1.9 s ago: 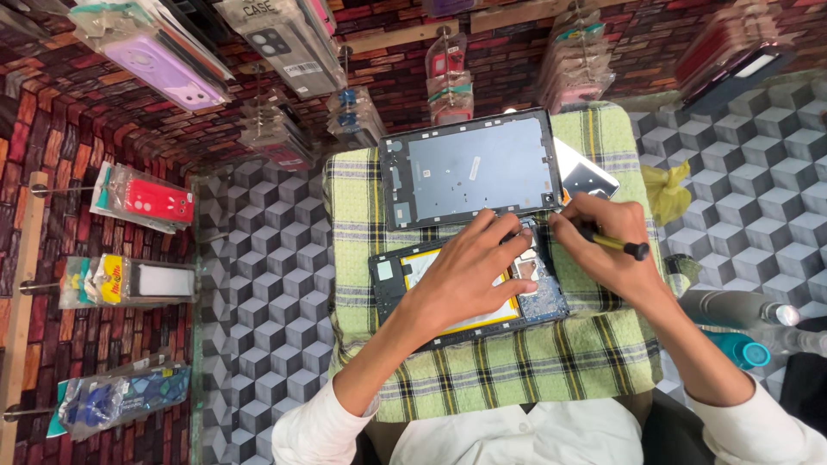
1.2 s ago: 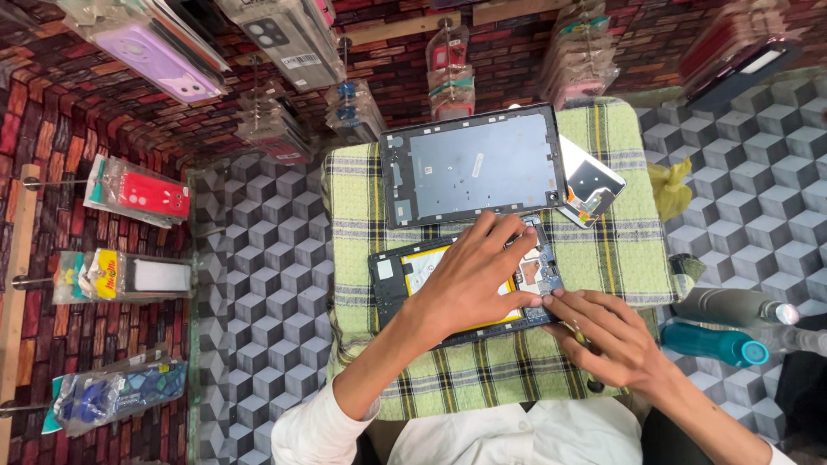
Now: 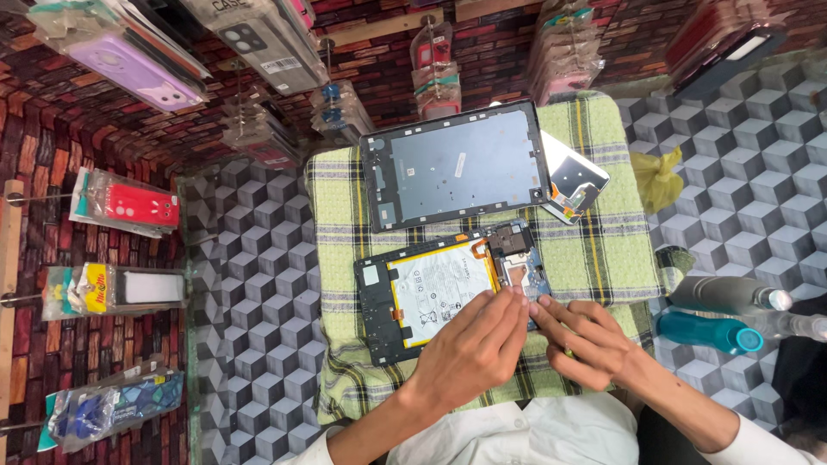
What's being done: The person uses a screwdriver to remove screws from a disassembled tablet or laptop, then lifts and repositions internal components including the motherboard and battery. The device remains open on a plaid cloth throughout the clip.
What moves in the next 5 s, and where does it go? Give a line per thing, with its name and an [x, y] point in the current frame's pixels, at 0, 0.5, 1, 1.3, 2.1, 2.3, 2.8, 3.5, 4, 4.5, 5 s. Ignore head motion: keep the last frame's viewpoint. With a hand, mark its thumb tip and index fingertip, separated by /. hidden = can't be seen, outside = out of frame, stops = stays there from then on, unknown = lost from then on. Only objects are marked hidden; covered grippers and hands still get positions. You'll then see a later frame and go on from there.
black and yellow-green screwdriver: [569, 353] [575, 353] [565, 352] [572, 348] [584, 341] [578, 341] [618, 347] [649, 292] [642, 288] [627, 281] [608, 254]
left hand: [505, 329]/[514, 304] [507, 335]/[508, 318] [507, 343]/[502, 339] [508, 345]/[505, 338] [512, 333]/[502, 343] [511, 335]/[503, 342] [511, 347]/[508, 344] [537, 293]/[520, 251] [532, 290]/[518, 244] [551, 302]/[516, 249] [545, 299]/[517, 250]
right hand: [552, 324]/[566, 342] [543, 331]/[559, 342] [545, 332]/[563, 347] [544, 326]/[564, 343] [550, 324]/[572, 336] [536, 329]/[571, 341] [564, 360]/[600, 320] [610, 257]/[614, 261] [605, 256]/[610, 261] [581, 263]/[586, 252] [568, 238]/[559, 218]

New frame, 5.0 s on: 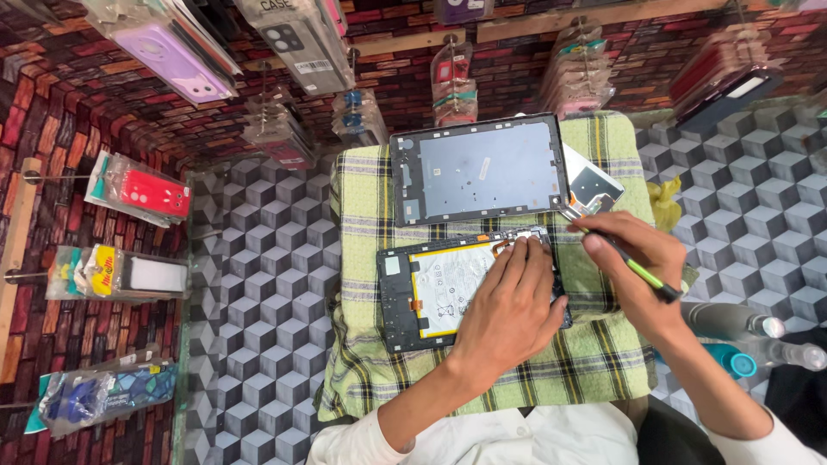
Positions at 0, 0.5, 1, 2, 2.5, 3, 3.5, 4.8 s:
black and yellow-green screwdriver: [627, 260] [559, 209] [555, 211] [631, 264] [626, 260] [625, 265] stops
left hand: [563, 300]/[538, 253] [562, 294]/[540, 253] [564, 294]/[540, 255] [554, 296]/[541, 269] stops
right hand: [588, 242]/[580, 224] [527, 200]/[533, 203] [523, 202]/[529, 200] [587, 262]/[589, 255] [583, 257]/[586, 259] [583, 264]/[585, 253] stops

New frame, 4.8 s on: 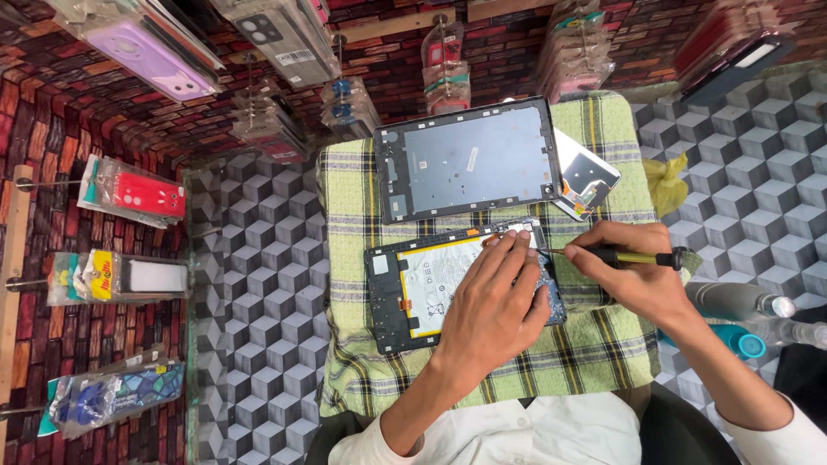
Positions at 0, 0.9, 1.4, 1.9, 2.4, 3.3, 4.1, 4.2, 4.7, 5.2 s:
black and yellow-green screwdriver: [614, 256] [614, 219] [593, 225] [589, 226] [587, 225] [585, 229] [579, 232] [578, 230] [574, 239] [553, 234]
right hand: [571, 253]/[575, 247] [578, 230]/[658, 172] [569, 242]/[628, 192] [566, 243]/[621, 192] [564, 243]/[618, 192] [561, 245]/[617, 197] [556, 247]/[608, 207] [556, 249]/[605, 201] [556, 253]/[601, 218] [551, 247]/[568, 218]

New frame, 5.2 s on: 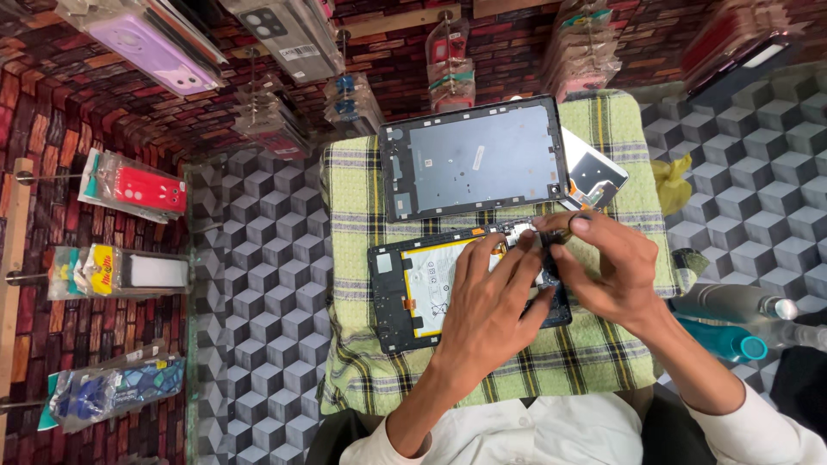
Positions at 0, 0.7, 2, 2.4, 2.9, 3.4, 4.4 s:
black and yellow-green screwdriver: [558, 234] [557, 221] [562, 222] [564, 222] [569, 223] [570, 223] [577, 234]
left hand: [548, 291]/[536, 252] [500, 268]/[500, 238] [491, 263]/[496, 229] [497, 264]/[498, 232] [493, 262]/[498, 230] [497, 263]/[498, 232] [501, 264]/[497, 227]
right hand: [556, 246]/[574, 217] [549, 240]/[569, 209] [551, 239]/[577, 206] [552, 238]/[580, 205] [553, 235]/[590, 198] [554, 235]/[589, 198] [553, 250]/[608, 206]

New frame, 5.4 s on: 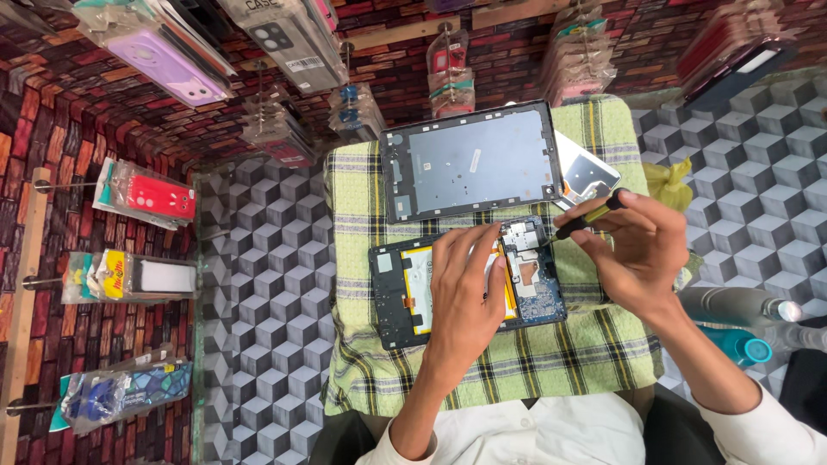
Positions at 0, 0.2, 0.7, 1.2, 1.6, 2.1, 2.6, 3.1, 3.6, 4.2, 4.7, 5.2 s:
black and yellow-green screwdriver: [581, 222] [581, 223] [578, 227] [578, 227] [571, 228] [568, 224] [573, 220] [594, 216] [620, 207] [629, 214] [624, 218] [530, 265]
left hand: [499, 260]/[495, 226] [499, 260]/[496, 226] [499, 260]/[495, 226] [498, 260]/[495, 226] [500, 260]/[496, 227] [501, 260]/[497, 227] [500, 260]/[496, 228] [504, 258]/[498, 229] [526, 275]/[504, 233] [509, 259]/[499, 231] [494, 259]/[494, 250] [481, 259]/[489, 232]
right hand: [575, 234]/[622, 192] [574, 236]/[619, 195] [571, 241]/[613, 201] [570, 242]/[613, 205] [558, 248]/[603, 204] [555, 252]/[595, 196] [551, 240]/[599, 187] [577, 230]/[639, 184] [603, 224]/[675, 177] [609, 229]/[684, 184] [611, 235]/[681, 182] [512, 283]/[531, 260]

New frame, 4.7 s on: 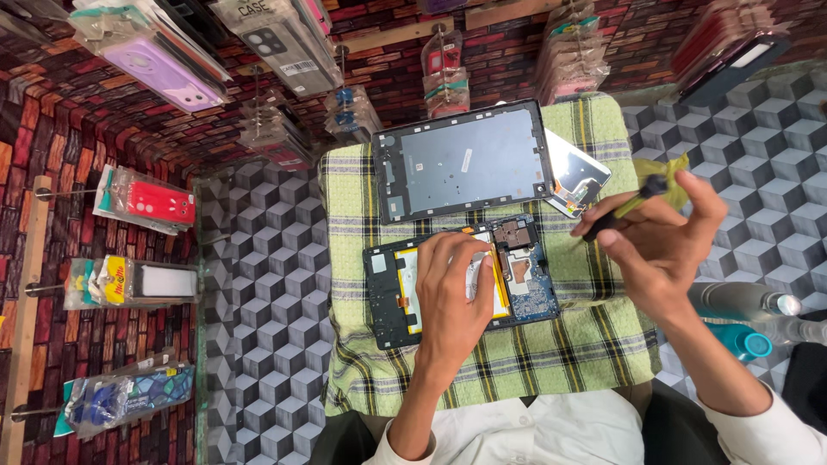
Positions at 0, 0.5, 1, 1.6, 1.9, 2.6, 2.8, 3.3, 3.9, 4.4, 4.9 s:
black and yellow-green screwdriver: [612, 216] [523, 264] [560, 237] [567, 228] [614, 251] [595, 230] [572, 237] [563, 240] [561, 244] [562, 253] [530, 274]
small black and silver tablet module: [513, 234] [512, 233] [513, 214] [503, 205] stops
left hand: [486, 259]/[486, 250] [474, 259]/[481, 232] [481, 258]/[484, 234] [495, 260]/[482, 230] [498, 264]/[487, 231] [500, 263]/[488, 233] [500, 265]/[489, 233] [499, 265]/[489, 233] [497, 264]/[488, 234] [499, 264]/[488, 232] [493, 268]/[481, 228]
right hand: [601, 233]/[667, 179] [505, 282]/[523, 259] [548, 243]/[553, 231] [558, 227]/[554, 207] [604, 236]/[578, 236] [567, 230]/[570, 222] [546, 237]/[540, 223] [537, 240]/[534, 228] [535, 238]/[532, 234] [530, 238]/[528, 227] [532, 287]/[505, 258]

